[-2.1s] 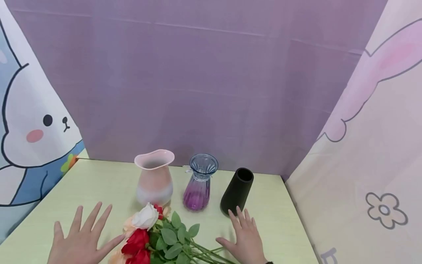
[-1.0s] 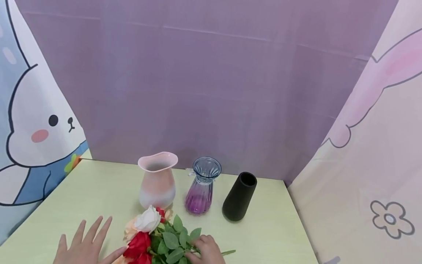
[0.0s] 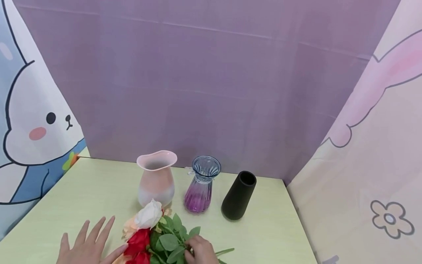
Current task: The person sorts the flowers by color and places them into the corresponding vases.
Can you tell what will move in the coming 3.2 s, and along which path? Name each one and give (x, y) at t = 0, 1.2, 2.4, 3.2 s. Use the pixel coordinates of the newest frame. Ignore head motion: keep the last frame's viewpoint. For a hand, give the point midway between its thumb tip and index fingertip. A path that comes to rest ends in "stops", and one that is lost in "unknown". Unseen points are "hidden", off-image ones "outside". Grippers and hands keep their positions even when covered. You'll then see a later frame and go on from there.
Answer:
white rose: (149, 215) (183, 184) (259, 155) (323, 149)
left hand: (125, 228) (135, 217) unknown
right hand: (185, 241) (203, 221) (238, 192) (270, 171)

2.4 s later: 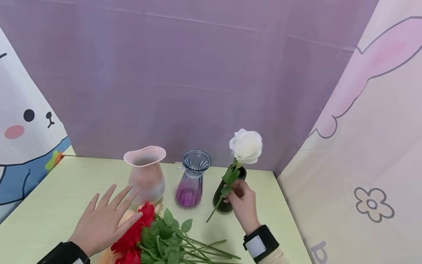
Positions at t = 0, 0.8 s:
white rose: (245, 147) (305, 140)
right hand: (228, 185) (258, 164)

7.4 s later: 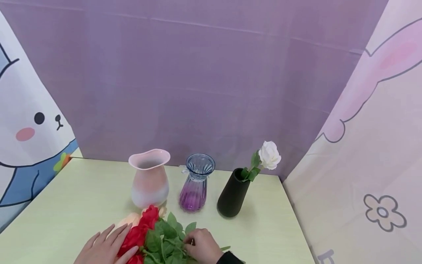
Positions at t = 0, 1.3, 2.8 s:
red rose: (135, 237) (154, 212) (213, 153)
left hand: (139, 235) (137, 228) (145, 210)
right hand: (184, 238) (192, 220) (215, 175)

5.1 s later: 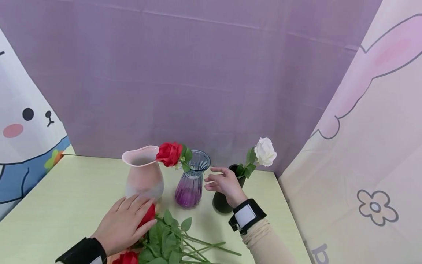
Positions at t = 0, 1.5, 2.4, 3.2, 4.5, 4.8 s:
right hand: (210, 171) (190, 200) (181, 235) (181, 250) (184, 236) (183, 239)

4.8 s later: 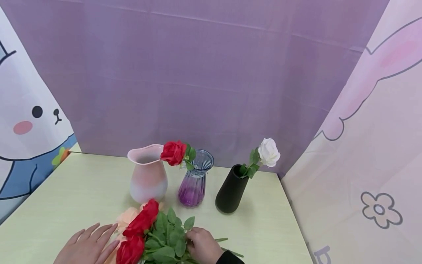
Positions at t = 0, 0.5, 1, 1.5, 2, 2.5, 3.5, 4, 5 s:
red rose: (137, 226) (137, 226) (137, 226) (137, 226) (137, 225) (144, 210) (232, 128) (272, 102) hidden
right hand: (186, 237) (185, 240) (183, 247) (179, 255) (182, 250) (187, 232) (210, 172) (229, 144) unknown

